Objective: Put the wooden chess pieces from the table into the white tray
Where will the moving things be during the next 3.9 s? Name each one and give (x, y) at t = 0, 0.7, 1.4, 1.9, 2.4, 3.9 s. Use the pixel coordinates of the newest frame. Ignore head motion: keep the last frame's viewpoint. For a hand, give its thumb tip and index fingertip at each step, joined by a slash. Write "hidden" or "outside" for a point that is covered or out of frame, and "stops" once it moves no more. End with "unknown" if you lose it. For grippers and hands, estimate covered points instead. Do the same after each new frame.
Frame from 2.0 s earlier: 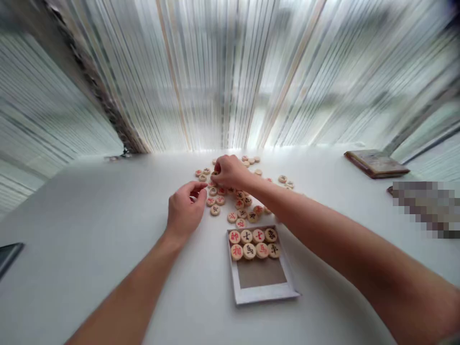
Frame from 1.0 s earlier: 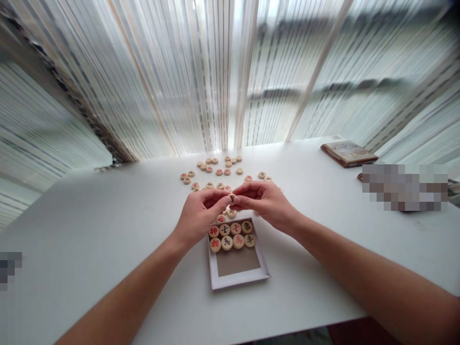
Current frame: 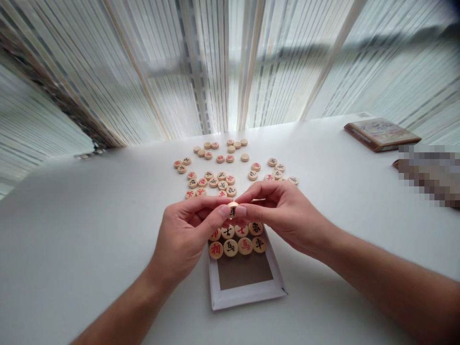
round wooden chess piece with black character: (233, 210) (234, 207) (234, 204) (240, 208) (235, 205) (241, 216)
left hand: (234, 205)/(236, 197) (238, 213)/(236, 196) (239, 212)/(236, 192) (244, 218)/(244, 202) (240, 215)/(240, 194) (241, 226)/(242, 208)
right hand: (234, 222)/(237, 208) (235, 202)/(234, 199) (236, 222)/(227, 196) (231, 224)/(241, 209) (234, 215)/(228, 198) (237, 234)/(241, 212)

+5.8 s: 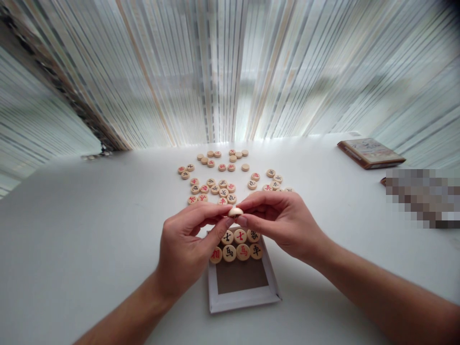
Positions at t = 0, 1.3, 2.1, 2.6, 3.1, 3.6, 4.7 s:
left hand: (231, 219)/(236, 207) (242, 226)/(234, 207) (240, 227)/(238, 207) (239, 223)/(241, 208) (233, 213)/(242, 210) (236, 221)/(238, 199) (237, 227)/(242, 207)
right hand: (236, 232)/(234, 211) (236, 214)/(227, 198) (241, 218)/(235, 209) (237, 232)/(238, 211) (238, 228)/(236, 214) (236, 217)/(230, 205) (240, 217)/(238, 214)

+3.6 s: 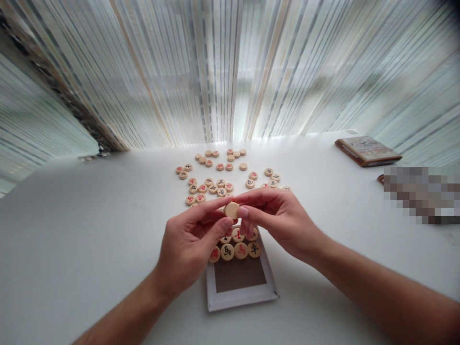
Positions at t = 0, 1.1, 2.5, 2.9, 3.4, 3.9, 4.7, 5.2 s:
round wooden chess piece with black character: (232, 211) (236, 217) (233, 212) (233, 214) (233, 225) (256, 240) (258, 251) (257, 249)
left hand: (234, 220)/(235, 198) (234, 226)/(239, 206) (234, 223)/(232, 206) (233, 217)/(237, 209) (235, 219)/(251, 225) (209, 196)/(222, 206) (220, 208)/(227, 218) (219, 207)/(227, 213)
right hand: (232, 215)/(227, 203) (237, 215)/(235, 213) (234, 237)/(235, 212) (231, 231)/(226, 208) (232, 235)/(222, 218) (254, 253)/(260, 241) (265, 260)/(268, 253) (261, 255)/(273, 255)

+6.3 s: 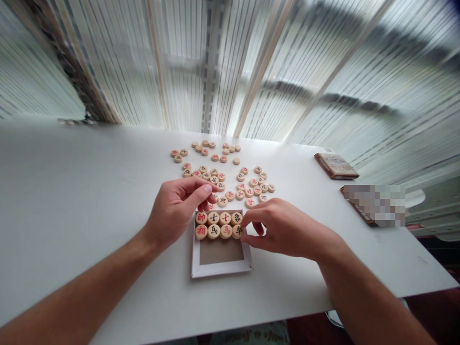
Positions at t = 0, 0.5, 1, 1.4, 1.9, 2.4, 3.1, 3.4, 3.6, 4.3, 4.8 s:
round wooden chess piece with red character: (212, 188) (212, 188) (212, 188) (212, 188) (212, 188) (209, 187) (215, 181) (227, 199) (231, 202) (234, 201) (234, 199)
left hand: (214, 187)/(219, 193) (212, 185)/(216, 192) (190, 167)/(194, 172) (188, 165)/(193, 171) (202, 184)/(206, 183) (214, 186)/(216, 187) (217, 185)/(216, 180) (232, 207)/(233, 197) (237, 213)/(239, 194) (242, 209)/(240, 196) (232, 208)/(237, 196)
right hand: (246, 236)/(244, 237) (244, 228)/(248, 227) (260, 179)/(263, 187) (255, 183)/(258, 192) (247, 187)/(244, 191) (240, 190)/(236, 190) (239, 191)/(236, 192) (227, 206)/(227, 208) (227, 209)/(231, 213) (231, 207)/(235, 211) (231, 211)/(234, 206)

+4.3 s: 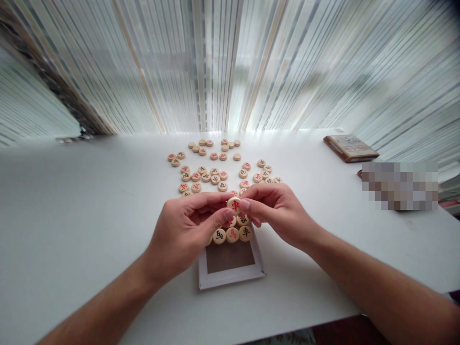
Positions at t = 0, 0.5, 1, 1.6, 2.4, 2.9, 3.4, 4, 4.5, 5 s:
left hand: (245, 213)/(241, 197) (235, 212)/(238, 198) (235, 210)/(238, 197) (235, 213)/(239, 198) (235, 219)/(243, 203) (239, 219)/(244, 198) (243, 222)/(240, 194) (240, 219)/(239, 194) (239, 218)/(237, 192) (232, 219)/(245, 206)
right hand: (232, 212)/(239, 214) (232, 217)/(235, 210) (232, 218)/(235, 210) (233, 212)/(237, 211) (230, 215)/(240, 219) (239, 202)/(234, 207) (240, 202)/(233, 200) (238, 203)/(234, 204) (235, 226)/(236, 201) (229, 228)/(237, 213)

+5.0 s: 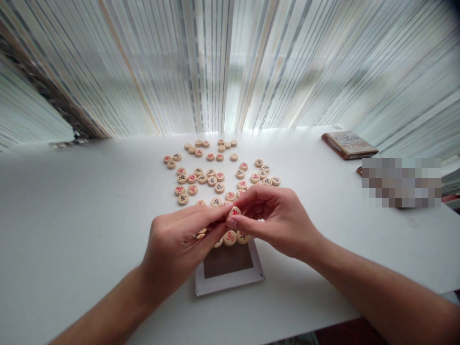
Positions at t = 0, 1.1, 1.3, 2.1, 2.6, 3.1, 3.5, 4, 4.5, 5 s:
left hand: (228, 223)/(241, 209) (229, 224)/(238, 209) (227, 225)/(238, 212) (233, 228)/(237, 209) (235, 232)/(248, 220) (233, 229)/(246, 212) (231, 229)/(240, 208) (230, 228)/(238, 207) (228, 228)/(236, 207) (223, 220)/(229, 209)
right hand: (223, 233)/(233, 217) (230, 229)/(234, 212) (228, 246)/(239, 215) (231, 218)/(235, 221) (227, 234)/(240, 228) (237, 237)/(228, 220) (243, 245)/(221, 213) (241, 233)/(220, 211) (238, 241)/(226, 208) (232, 226)/(231, 213)

